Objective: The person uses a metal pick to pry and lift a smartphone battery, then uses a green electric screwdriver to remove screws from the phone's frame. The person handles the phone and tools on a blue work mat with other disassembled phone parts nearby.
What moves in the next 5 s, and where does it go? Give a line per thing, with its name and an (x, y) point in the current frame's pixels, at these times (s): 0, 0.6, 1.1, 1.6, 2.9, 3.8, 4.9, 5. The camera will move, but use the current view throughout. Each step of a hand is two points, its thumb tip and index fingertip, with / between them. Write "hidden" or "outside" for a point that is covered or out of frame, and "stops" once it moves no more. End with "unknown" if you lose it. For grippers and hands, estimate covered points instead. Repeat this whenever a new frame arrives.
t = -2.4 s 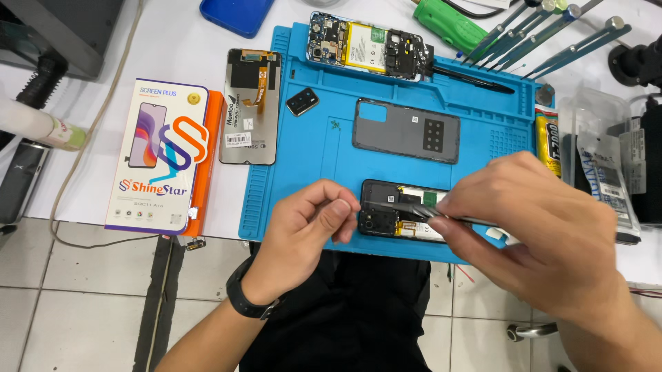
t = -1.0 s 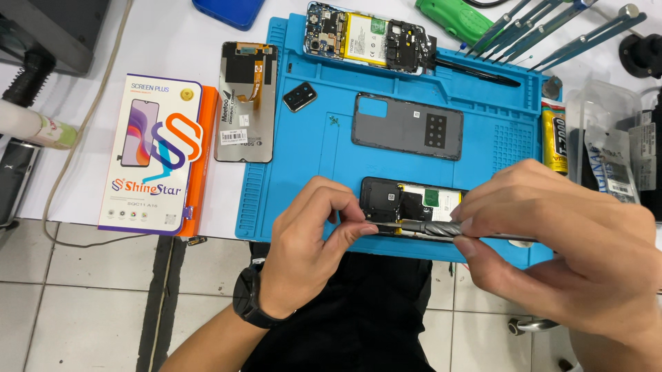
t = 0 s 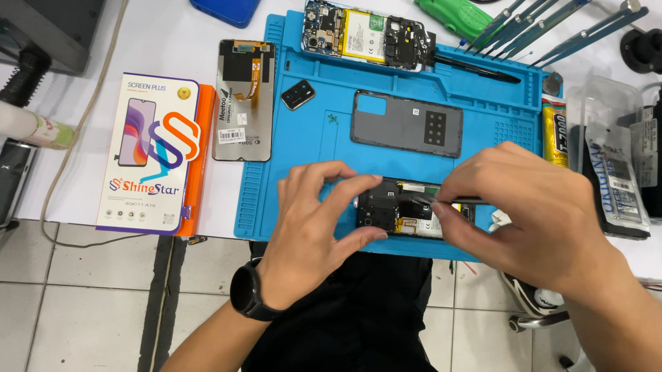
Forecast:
silver precision screwdriver: (447, 203) (424, 178) (398, 177) hidden (442, 225) (447, 215) (426, 182) (424, 180)
left hand: (386, 231)/(373, 177) (390, 233)/(379, 181) (311, 189)/(334, 165) (315, 178)/(320, 189) (352, 182)/(359, 219) (365, 202)/(380, 192) (362, 221)/(341, 223) (360, 220)/(348, 225)
right hand: (437, 198)/(445, 207) (421, 175)/(422, 181) (390, 193)/(407, 163) (382, 177)/(440, 176) (445, 227)/(471, 230) (449, 222)/(463, 225) (410, 180)/(480, 188) (420, 200)/(422, 164)

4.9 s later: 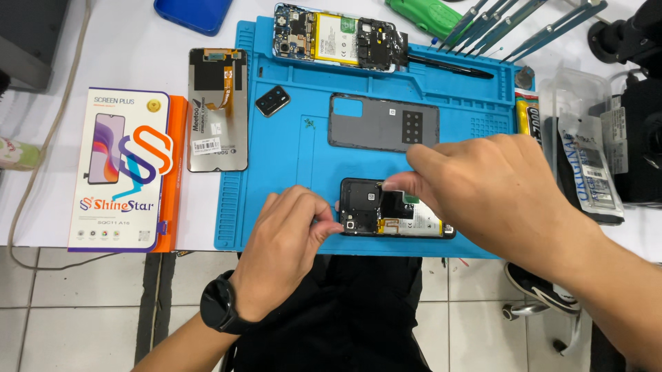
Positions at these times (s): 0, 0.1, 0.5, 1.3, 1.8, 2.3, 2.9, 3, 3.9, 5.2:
silver precision screwdriver: (404, 180) (403, 178) (407, 191) (421, 233) (410, 238) (405, 183) (375, 174) hidden hidden (415, 227)
left hand: (343, 223)/(322, 226) (341, 222)/(329, 227) (336, 216)/(335, 231) (329, 197)/(339, 235) (338, 206)/(342, 241) (318, 204)/(352, 169) (298, 196)/(322, 169) (288, 194)/(305, 176) (311, 184)/(304, 186) (340, 203)/(348, 224)
right hand: (388, 180)/(457, 184) (400, 198)/(400, 162) (411, 188)/(417, 176) (420, 230)/(442, 230) (408, 247)/(431, 251) (397, 179)/(408, 187) (366, 188)/(385, 166) (367, 172)/(417, 172) (364, 169)/(413, 167) (429, 232)/(442, 234)

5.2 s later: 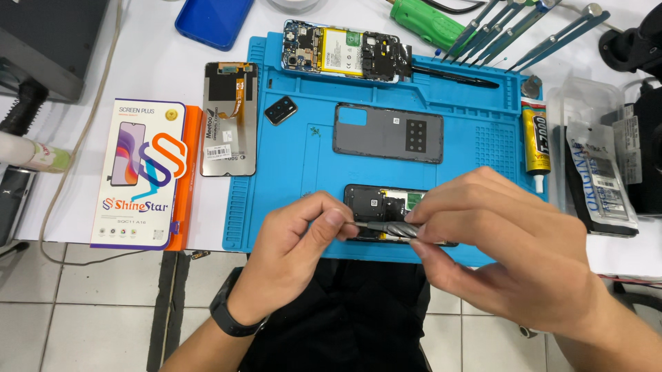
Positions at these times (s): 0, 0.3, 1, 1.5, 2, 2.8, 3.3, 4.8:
silver precision screwdriver: (403, 229) (488, 213) (523, 219) (500, 216) (504, 207) (508, 273) (522, 264) (494, 224)
left hand: (336, 207)/(345, 228) (310, 202)/(308, 182) (321, 192)/(307, 199) (324, 197)/(323, 200) (397, 226)/(400, 230) (418, 229)/(419, 256) (443, 229)/(441, 250) (299, 199)/(295, 200)
right hand: (416, 235)/(429, 237) (484, 221)/(488, 219) (528, 215)/(532, 222) (499, 234)/(494, 198) (495, 216)/(513, 197) (511, 285)/(532, 277) (531, 268)/(543, 276) (504, 240)/(495, 205)

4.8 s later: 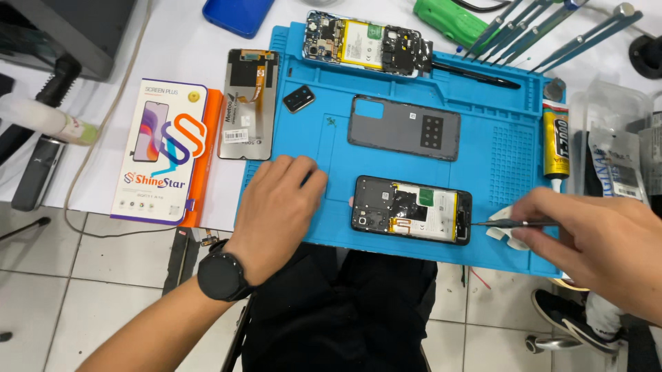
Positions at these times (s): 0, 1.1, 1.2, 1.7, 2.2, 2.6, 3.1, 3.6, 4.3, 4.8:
silver precision screwdriver: (512, 223) (536, 272) (540, 273) (535, 261) (528, 250) (515, 249) (513, 250) (518, 243) (550, 288) (540, 285)
left hand: (316, 185)/(313, 186) (454, 222)/(454, 244) (454, 224)/(454, 245) (455, 216)/(454, 241) (465, 270)/(494, 237) (459, 268)/(488, 235) (338, 204)/(344, 183) (313, 185)/(320, 190) (438, 235)/(440, 249) (453, 241)/(451, 265)
right hand: (522, 240)/(514, 204) (547, 300)/(560, 279) (547, 297)/(562, 278) (550, 265)/(561, 279) (535, 258)/(547, 260) (519, 256)/(531, 257) (521, 267)/(516, 252) (514, 248)/(543, 252) (556, 315)/(561, 281) (537, 299)/(558, 299)

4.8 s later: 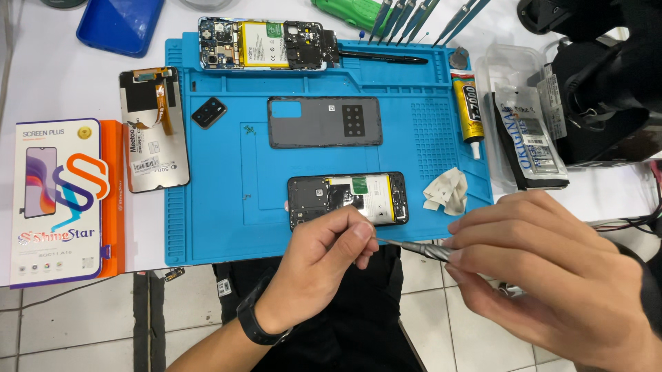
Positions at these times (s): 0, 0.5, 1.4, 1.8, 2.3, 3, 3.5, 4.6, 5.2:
silver precision screwdriver: (443, 253) (462, 259) (438, 223) (429, 223) (426, 218) (423, 221) (439, 239) (450, 183) (431, 169)
left hand: (367, 227)/(374, 250) (376, 228)/(383, 251) (395, 256)/(408, 214) (396, 255)/(404, 216) (239, 208)/(240, 189) (280, 199)/(270, 199) (347, 225)/(357, 236) (387, 207)/(401, 174) (384, 205)/(400, 170)
right hand: (443, 266)/(458, 262) (470, 273)/(480, 268) (448, 227)/(450, 230) (443, 232)/(444, 233) (434, 217)/(481, 224) (434, 229)/(448, 226) (434, 248)/(442, 242) (455, 181)/(460, 191) (437, 179)/(439, 174)

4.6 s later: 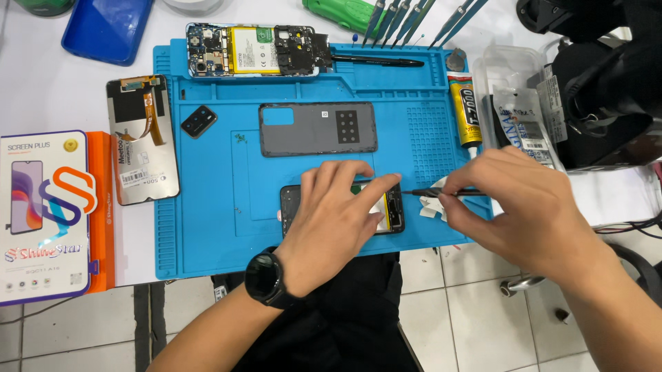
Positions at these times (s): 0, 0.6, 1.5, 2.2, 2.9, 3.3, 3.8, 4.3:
silver precision screwdriver: (443, 192) (424, 176) (417, 175) (451, 241) (452, 212) (435, 180) (404, 181) (421, 173)
left hand: (379, 216)/(393, 182) (378, 212)/(392, 177) (218, 213)/(223, 229) (342, 225)/(357, 236) (399, 221)/(403, 202) (389, 221)/(402, 180) (379, 223)/(387, 179) (227, 218)/(227, 220)
right hand: (448, 190)/(453, 201) (430, 187)/(432, 182) (421, 191)/(424, 164) (470, 260)/(467, 229) (459, 224)/(467, 222) (442, 181)/(448, 180) (414, 177)/(461, 175) (414, 183)/(420, 157)

